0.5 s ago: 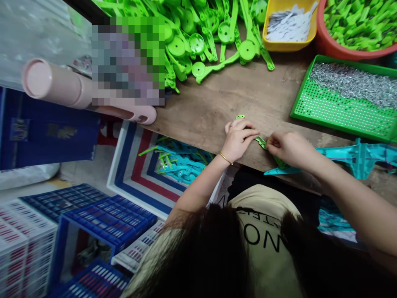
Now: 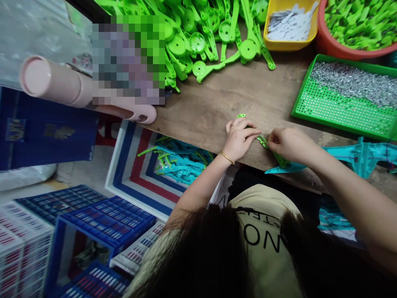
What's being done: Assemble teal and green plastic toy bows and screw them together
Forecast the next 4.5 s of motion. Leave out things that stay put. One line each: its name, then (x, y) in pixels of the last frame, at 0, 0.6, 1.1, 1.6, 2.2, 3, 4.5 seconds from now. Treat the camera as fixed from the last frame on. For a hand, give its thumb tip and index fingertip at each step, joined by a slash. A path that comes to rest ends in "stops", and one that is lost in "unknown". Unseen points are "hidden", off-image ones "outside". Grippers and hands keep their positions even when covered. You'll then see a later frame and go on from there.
green plastic bow limb: (262, 141) (261, 141) (260, 140) (261, 139) (262, 141) (262, 142) (270, 142)
left hand: (258, 134)/(261, 134) (259, 134)/(261, 134) (257, 134)/(259, 134) (267, 155)/(274, 152) (267, 156)/(274, 152) (269, 158)/(277, 153) (304, 172)/(299, 154)
right hand: (271, 142)/(272, 146) (267, 144)/(270, 148) (270, 145)/(270, 144) (278, 156)/(275, 156) (293, 151)/(293, 153) (306, 154)/(306, 157) (304, 150)/(305, 153)

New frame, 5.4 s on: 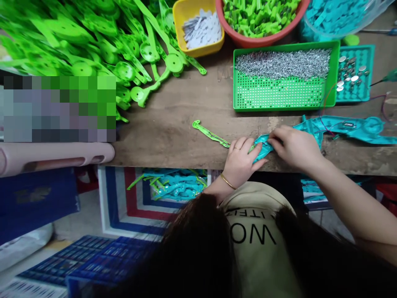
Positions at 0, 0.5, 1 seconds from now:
teal plastic bow body: (326, 126) (333, 124) (336, 123)
right hand: (271, 138)/(270, 141) (285, 133)/(285, 135) (286, 131)/(286, 134)

